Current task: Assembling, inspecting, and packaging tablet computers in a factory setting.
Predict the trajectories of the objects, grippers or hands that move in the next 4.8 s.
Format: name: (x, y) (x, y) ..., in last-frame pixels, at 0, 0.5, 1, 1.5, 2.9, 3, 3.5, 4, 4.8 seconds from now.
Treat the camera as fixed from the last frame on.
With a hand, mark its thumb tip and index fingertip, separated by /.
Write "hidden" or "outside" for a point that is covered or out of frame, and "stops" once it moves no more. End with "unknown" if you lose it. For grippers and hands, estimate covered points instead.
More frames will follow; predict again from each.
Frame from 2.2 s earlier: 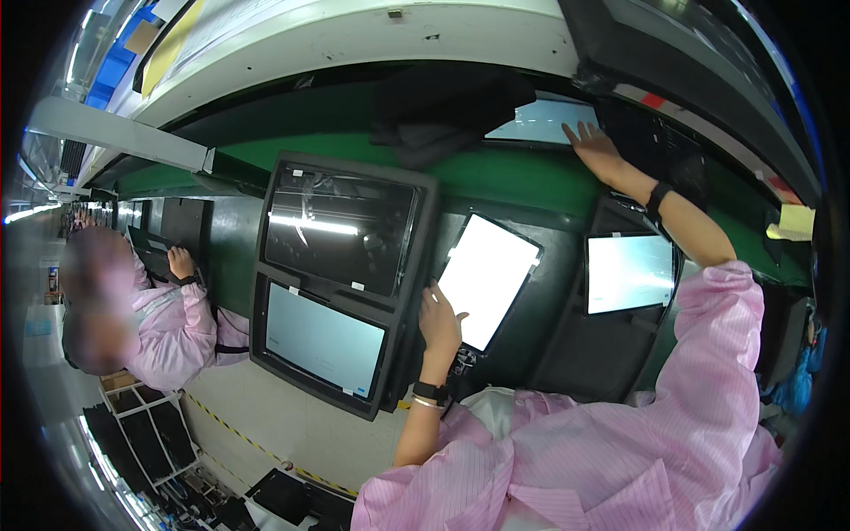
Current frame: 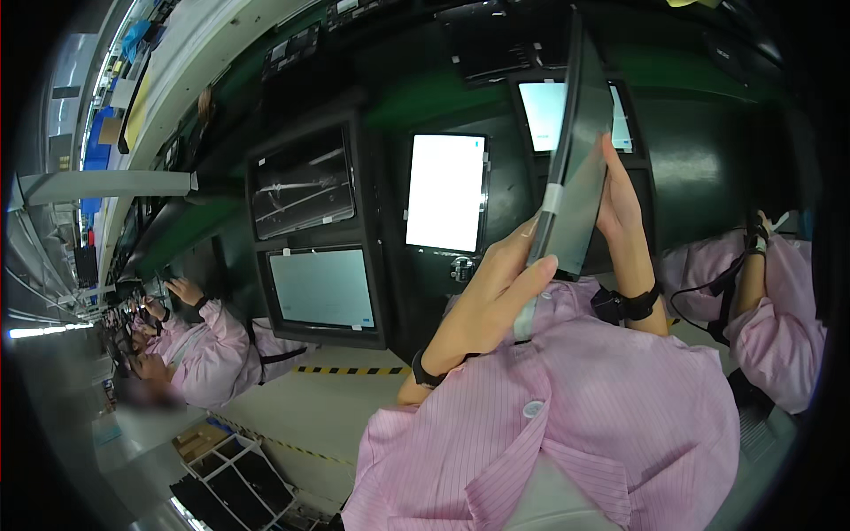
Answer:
gray tablet with protective film and small label: (576, 153) (609, 159) (576, 191) (632, 135) (628, 149) (629, 148) (640, 160) (646, 190) (653, 186)
left hand: (551, 260)/(545, 218) (560, 246)/(578, 218) unknown
right hand: (608, 137)/(585, 130) (640, 141)/(617, 128) (613, 175)/(585, 163) (683, 130)/(657, 118) (670, 130)/(654, 128) (671, 132)/(655, 129) (693, 157)/(671, 146) (690, 190)/(674, 175) (696, 175)/(673, 159)

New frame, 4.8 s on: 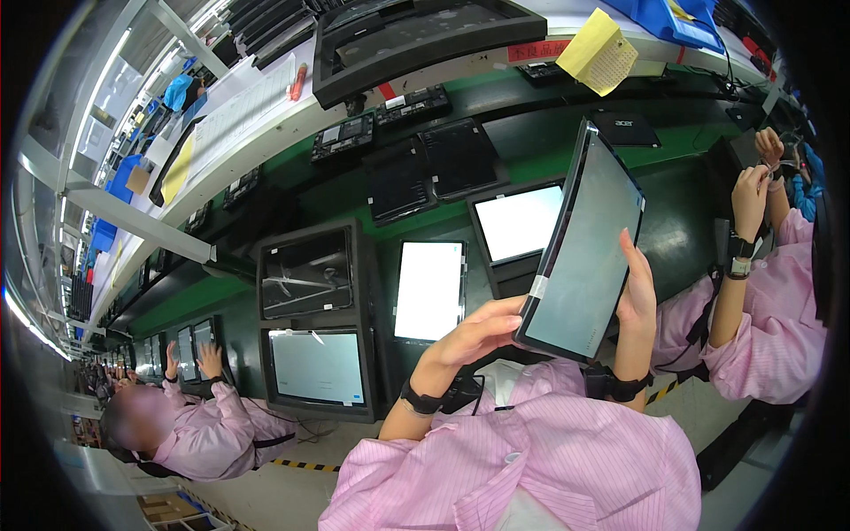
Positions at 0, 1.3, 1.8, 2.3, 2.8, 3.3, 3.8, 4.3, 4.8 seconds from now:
gray tablet with protective film and small label: (584, 250) (573, 245) (580, 256) (578, 257) (533, 286) (598, 315) (590, 294) (659, 281) (552, 259)
left hand: (517, 319)/(549, 301) (525, 364)/(523, 291) (447, 400)/(471, 376) (464, 399)/(473, 380) (425, 200)/(453, 229) (526, 258)/(527, 295) (417, 236)/(437, 277) (637, 281)/(604, 307) (553, 314)/(536, 254)
right hand: (627, 231)/(608, 226) (612, 228)/(590, 223) (650, 250)/(631, 234) (648, 252)/(630, 238) (597, 274)/(594, 241) (577, 198)/(560, 239) (596, 160)/(598, 231) (625, 148)/(619, 197) (615, 166)/(592, 205)

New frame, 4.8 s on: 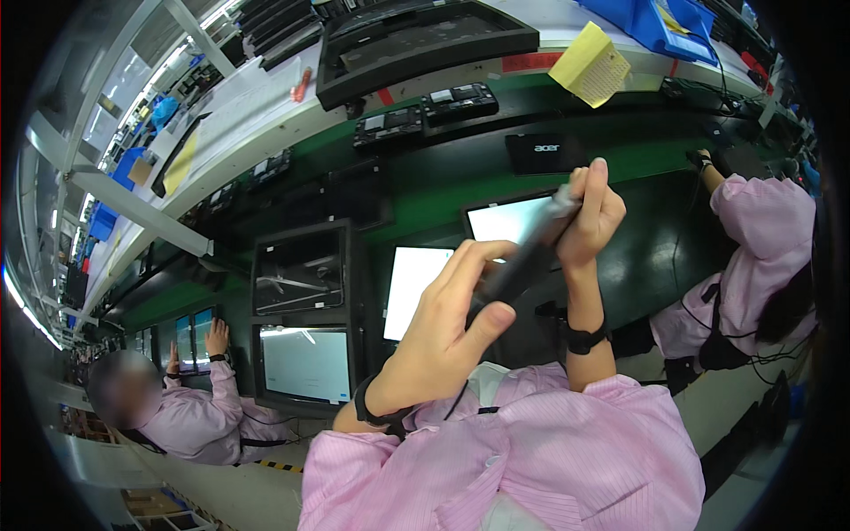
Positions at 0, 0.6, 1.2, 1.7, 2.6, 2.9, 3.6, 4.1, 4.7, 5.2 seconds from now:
gray tablet with protective film and small label: (529, 255) (393, 241) (415, 320) (383, 317) (416, 267) (418, 274) (468, 244) (513, 286) (552, 310) (539, 302)
left hand: (525, 302)/(511, 249) (230, 221)/(292, 214) (281, 166)/(335, 203) (269, 180)/(296, 199) (329, 229)/(335, 238) (342, 243)/(348, 243) (374, 251)/(384, 242) (397, 314)/(421, 310) (462, 270)/(460, 271) (468, 237)/(453, 220)
right hand: (594, 167)/(571, 206) (547, 278)/(543, 255) (544, 193)/(533, 204) (586, 162)/(559, 175) (530, 283)/(497, 270) (527, 294)/(487, 280) (543, 265)/(548, 231) (606, 242)/(584, 250) (609, 316)/(605, 311) (559, 303)/(568, 308)

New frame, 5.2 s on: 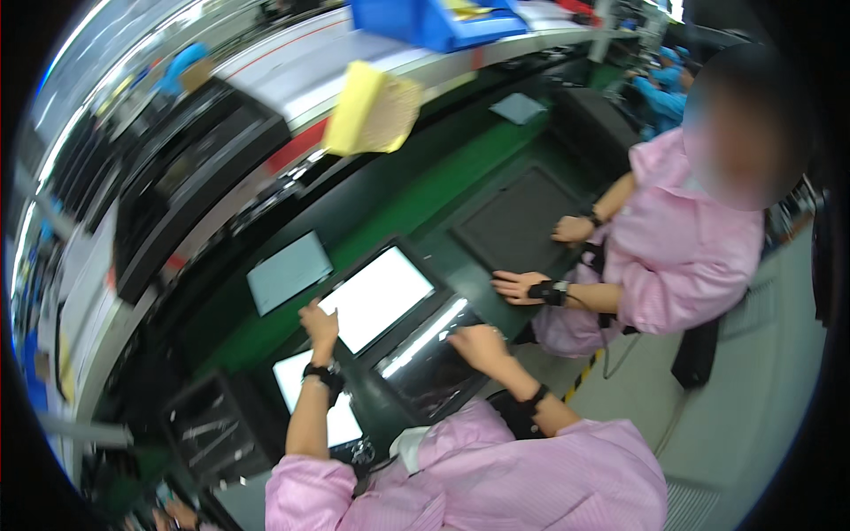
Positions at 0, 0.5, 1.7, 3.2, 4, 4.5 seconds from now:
gray tablet with protective film and large label: (376, 297) (376, 297) (416, 326) (327, 359) (366, 347) (421, 363)
tablet with Acer boot logo and pale screen: (290, 273) (290, 273) (258, 294) (206, 428) stops
left hand: (336, 313)/(315, 302) (325, 301)/(314, 293) (388, 353)/(392, 347) (323, 395)/(310, 383) (278, 450)/(265, 425) (368, 464)/(372, 459)
right hand: (450, 341)/(461, 340) (372, 337)/(348, 320) (287, 310)/(264, 290) (232, 374)/(217, 348) (370, 307)/(366, 297) (394, 260)/(389, 304)

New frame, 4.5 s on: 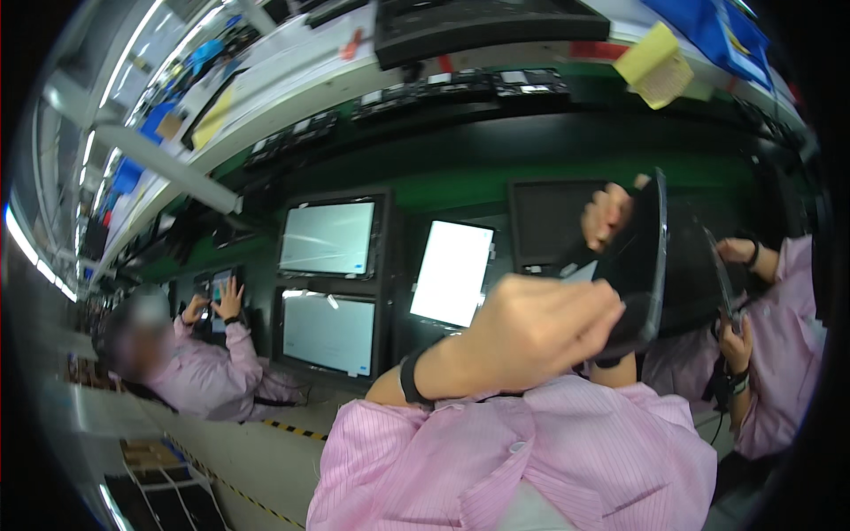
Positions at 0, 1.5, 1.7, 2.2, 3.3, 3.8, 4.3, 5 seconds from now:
gray tablet with protective film and large label: (618, 272) (625, 280) (616, 285) (609, 308) (571, 287) (608, 232) (535, 219) (518, 238)
left hand: (596, 295)/(593, 297) (635, 340)/(625, 338) (607, 393)/(612, 377) (671, 245)/(659, 265) (632, 231)/(618, 244) (584, 184)/(583, 167) (355, 123)/(407, 146) (374, 104)/(402, 141)
right hand: (644, 181)/(621, 211) (642, 163)/(635, 206) (669, 168)/(642, 217) (681, 183)/(653, 229) (660, 193)/(631, 230) (671, 184)/(652, 214) (626, 299)/(646, 261) (631, 333)/(651, 314)

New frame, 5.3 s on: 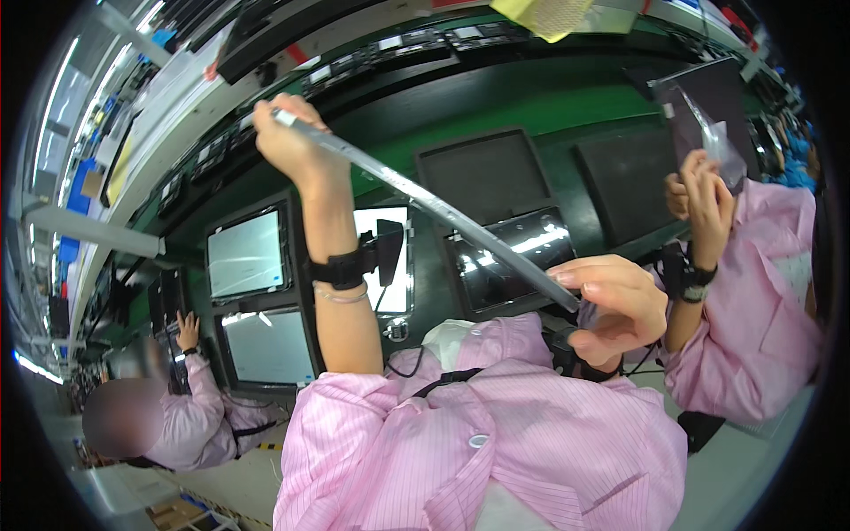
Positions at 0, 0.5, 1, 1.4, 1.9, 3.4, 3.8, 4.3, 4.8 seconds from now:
gray tablet with protective film and large label: (428, 206) (423, 194) (399, 237) (379, 257) (357, 279) (417, 270) (356, 292) (324, 284) (366, 229)
left hand: (261, 101)/(295, 120) (283, 99)/(314, 115) (263, 106)/(299, 139) (261, 113)/(299, 150) (236, 119)/(286, 161) (258, 98)/(302, 131) (211, 134)/(246, 149) (197, 152)/(232, 171) (269, 200)/(282, 208)
right hand: (583, 339)/(586, 284) (551, 293)/(559, 277) (545, 278)/(543, 269) (484, 367)/(486, 290) (458, 374)/(462, 347) (489, 122)/(501, 124) (418, 31)/(436, 24) (496, 401)/(457, 321) (511, 247)/(494, 222)

